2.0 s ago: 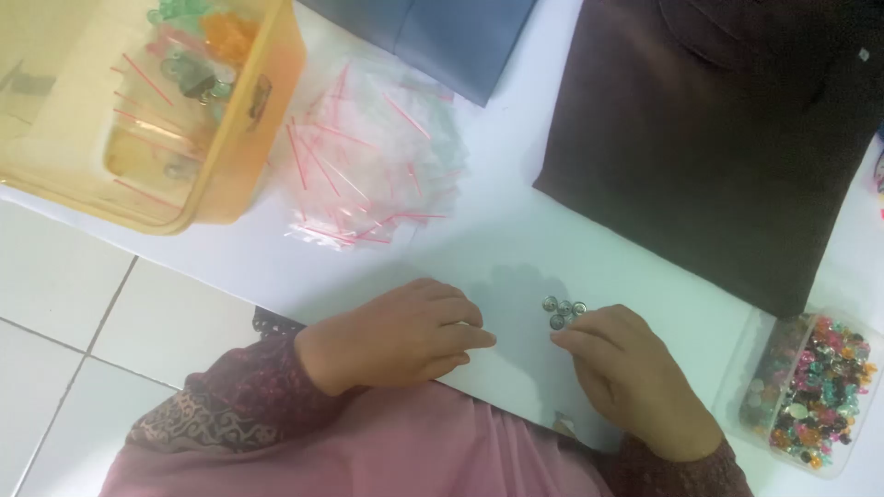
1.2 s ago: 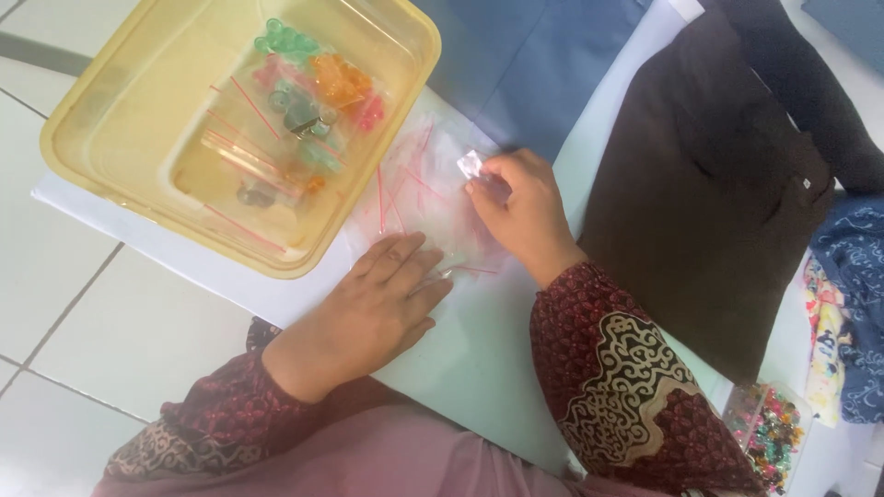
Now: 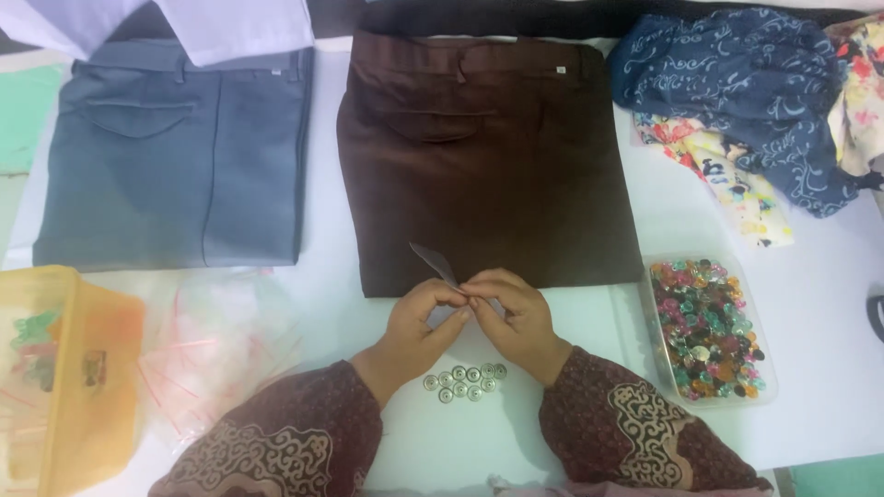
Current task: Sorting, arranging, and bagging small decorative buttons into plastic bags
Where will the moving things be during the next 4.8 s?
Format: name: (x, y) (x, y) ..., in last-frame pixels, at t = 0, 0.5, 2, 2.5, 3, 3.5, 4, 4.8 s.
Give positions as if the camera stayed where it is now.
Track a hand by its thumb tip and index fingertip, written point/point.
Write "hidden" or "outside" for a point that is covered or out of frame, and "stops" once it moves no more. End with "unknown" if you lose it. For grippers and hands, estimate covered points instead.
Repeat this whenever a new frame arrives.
small clear zip bag with red seal: (439, 268) (444, 278) (475, 277) (482, 278) (486, 279) (488, 277) (472, 272) (444, 276)
left hand: (467, 312)/(465, 305) (469, 319)/(456, 311) (465, 329)/(460, 299) (460, 319)/(457, 309) (461, 319)/(458, 305) (464, 321)/(463, 303) (463, 321)/(458, 304) (464, 325)/(459, 331)
right hand: (473, 298)/(460, 288) (472, 305)/(460, 301) (461, 321)/(458, 323) (457, 323)/(454, 326) (458, 322)/(455, 317) (462, 319)/(459, 322) (472, 317)/(466, 321) (468, 312)/(459, 310)

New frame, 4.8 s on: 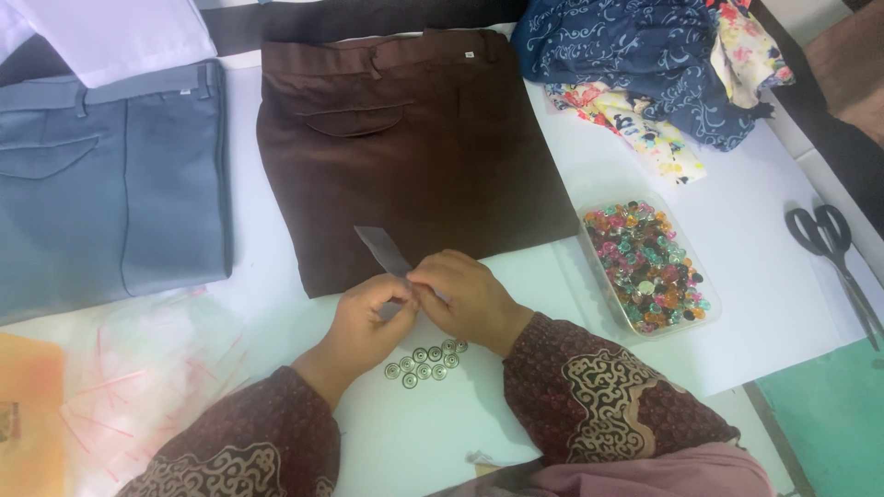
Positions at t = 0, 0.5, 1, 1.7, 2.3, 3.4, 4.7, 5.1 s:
small clear zip bag with red seal: (387, 254) (409, 246) (410, 256) (419, 277) (419, 290) (367, 302) (376, 302) (377, 302)
left hand: (416, 301)/(412, 306) (370, 265)/(360, 243) (384, 258)/(379, 255) (429, 305)/(413, 247) (425, 302)/(416, 261) (389, 314)/(370, 268) (403, 315)/(379, 274) (405, 316)/(381, 274)
right hand: (416, 285)/(407, 284) (439, 274)/(432, 271) (446, 259)/(441, 256) (430, 270)/(429, 269) (422, 283)/(420, 285) (432, 284)/(425, 279) (440, 376)/(432, 350) (444, 331)/(437, 332)

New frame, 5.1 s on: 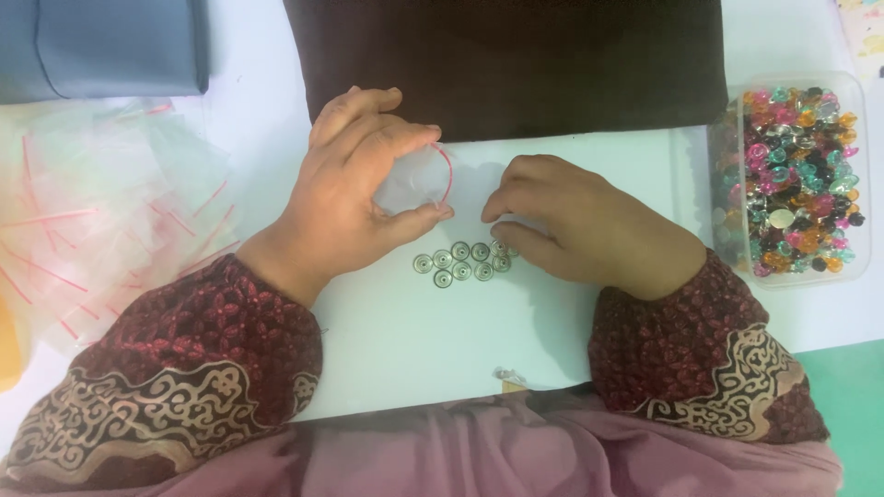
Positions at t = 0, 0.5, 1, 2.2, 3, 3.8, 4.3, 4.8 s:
small clear zip bag with red seal: (417, 178) (417, 179) (416, 181) (434, 204) (449, 223) (418, 185) (423, 180) (427, 183)
round silver button: (499, 247) (499, 247) (499, 247) (501, 222) hidden hidden hidden hidden
round silver button: (511, 248) (511, 248) (511, 248) hidden hidden (517, 228) hidden hidden
left hand: (452, 204)/(430, 138) (450, 203)/(431, 141) (450, 205)/(431, 142) (459, 235)/(456, 166) (469, 250)/(474, 187) (455, 223)/(445, 141) (458, 219)/(442, 137) (462, 224)/(443, 140)
right hand: (501, 234)/(490, 232) (479, 287)/(480, 261) (536, 233)/(519, 227) (507, 221)/(507, 231) (489, 226)/(490, 225) (525, 227)/(521, 230) (496, 226)/(495, 210) (511, 260)/(521, 266)

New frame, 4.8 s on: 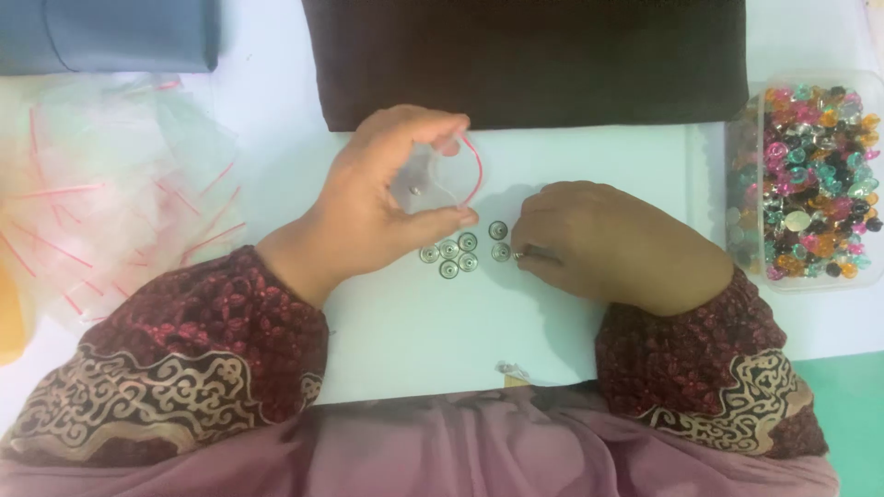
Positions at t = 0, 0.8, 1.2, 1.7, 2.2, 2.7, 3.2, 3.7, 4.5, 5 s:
small clear zip bag with red seal: (441, 173) (452, 194) (469, 225) (432, 167) (453, 201) (418, 158) (442, 191) (405, 137) (466, 215) (408, 138)
round silver button: (519, 255) (507, 239) (499, 228) hidden hidden hidden hidden hidden hidden hidden
round silver button: (497, 231) (497, 231) (496, 232) (494, 233) (533, 211) hidden hidden hidden hidden hidden
round silver button: (500, 253) (500, 253) (500, 253) (500, 253) (500, 253) (498, 254) (500, 228) hidden hidden hidden
round silver button: (467, 242) (467, 242) (467, 242) (467, 242) (467, 242) (467, 242) (467, 242) (467, 242) (514, 235) hidden
left hand: (474, 216)/(460, 129) (480, 234)/(473, 155) (499, 257)/(498, 187) (463, 210)/(445, 119) (483, 241)/(476, 158) (455, 197)/(425, 107) (474, 227)/(462, 147) (438, 174)/(406, 82) (491, 254)/(487, 176) (443, 176)/(415, 87)
right hand: (522, 256)/(531, 262) (540, 243)/(539, 256) (518, 223)/(517, 230) (504, 231)/(497, 234) (537, 213)/(543, 218) (500, 256)/(514, 250) (499, 236)/(502, 234) (497, 230)/(493, 220) (515, 238)/(514, 238) (464, 275)/(473, 266)

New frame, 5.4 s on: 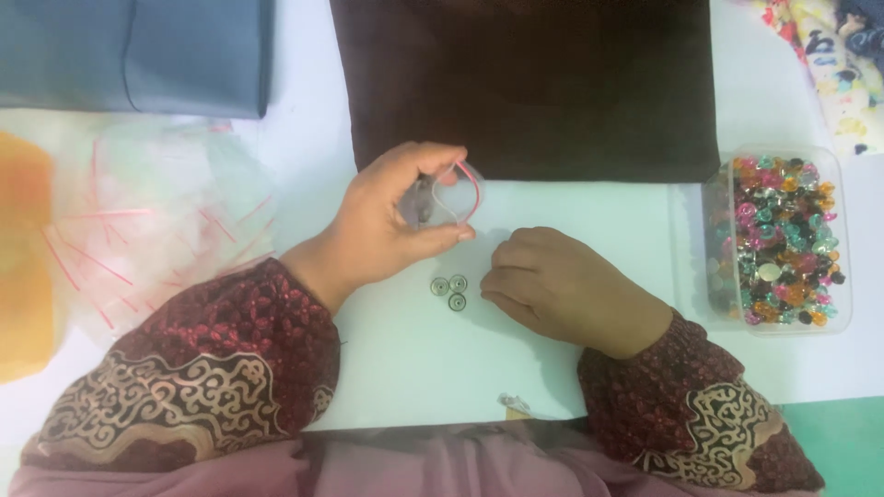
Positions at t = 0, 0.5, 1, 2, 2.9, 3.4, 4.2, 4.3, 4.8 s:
small clear zip bag with red seal: (445, 195) (449, 207) (471, 242) (444, 195) (438, 185) (463, 237) (441, 193) (443, 196) (490, 268)
round silver button: (485, 293) (485, 289) (517, 269) hidden hidden hidden hidden hidden hidden
round silver button: (456, 302) (456, 302) (456, 302) (456, 302) (447, 304) (517, 278) hidden hidden hidden
round silver button: (439, 286) (439, 286) (439, 286) (439, 286) (439, 286) (439, 286) (445, 292) (450, 295) (519, 265)
left hand: (471, 234)/(459, 156) (471, 235)/(469, 171) (489, 264)/(500, 208) (469, 233)/(457, 157) (468, 224)/(445, 147) (488, 268)/(486, 202) (469, 221)/(457, 157) (469, 220)/(459, 159) (508, 290)/(519, 230)
right hand: (481, 288)/(502, 294) (493, 296)/(497, 293) (517, 288)/(513, 287) (476, 278)/(476, 288) (450, 313)/(450, 300) (515, 282)/(519, 277) (456, 300)/(444, 297) (458, 302)/(450, 301) (525, 288)/(517, 286)

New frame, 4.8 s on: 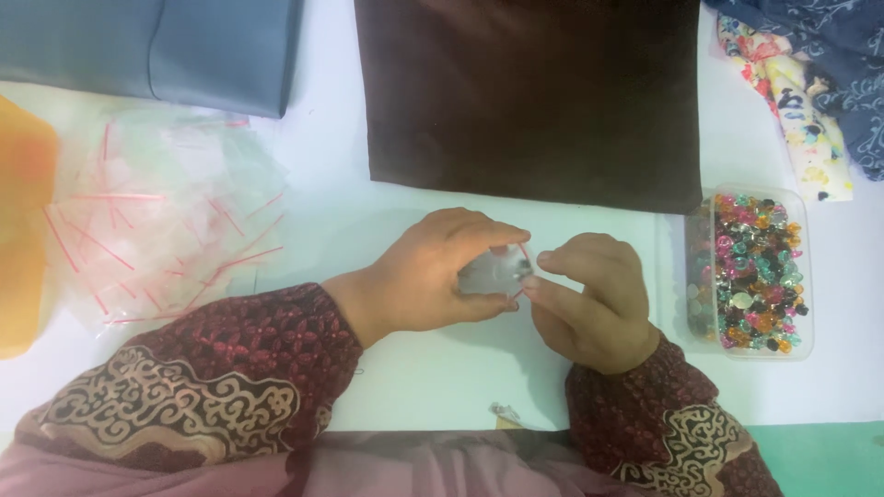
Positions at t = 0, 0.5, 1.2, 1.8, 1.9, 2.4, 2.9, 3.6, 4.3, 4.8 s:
small clear zip bag with red seal: (496, 272) (462, 188) (498, 173) (488, 192) (484, 194) (492, 214) (497, 213) (484, 223) (483, 227) (483, 230)
left hand: (511, 295)/(527, 238) (504, 209)/(464, 167) (491, 218)/(489, 192) (490, 218)/(490, 193) (477, 200)/(482, 191) (484, 227)/(486, 209) (480, 211)/(480, 197) (471, 202)/(478, 199) (466, 195)/(477, 208) (471, 198)/(482, 214)
right hand: (530, 292)/(525, 288) (457, 233)/(475, 206) (484, 226)/(499, 180) (505, 220)/(513, 193) (501, 220)/(509, 190) (484, 230)/(492, 212) (505, 217)/(506, 206) (506, 215)/(506, 209) (521, 206)/(519, 206) (513, 210)/(512, 202)

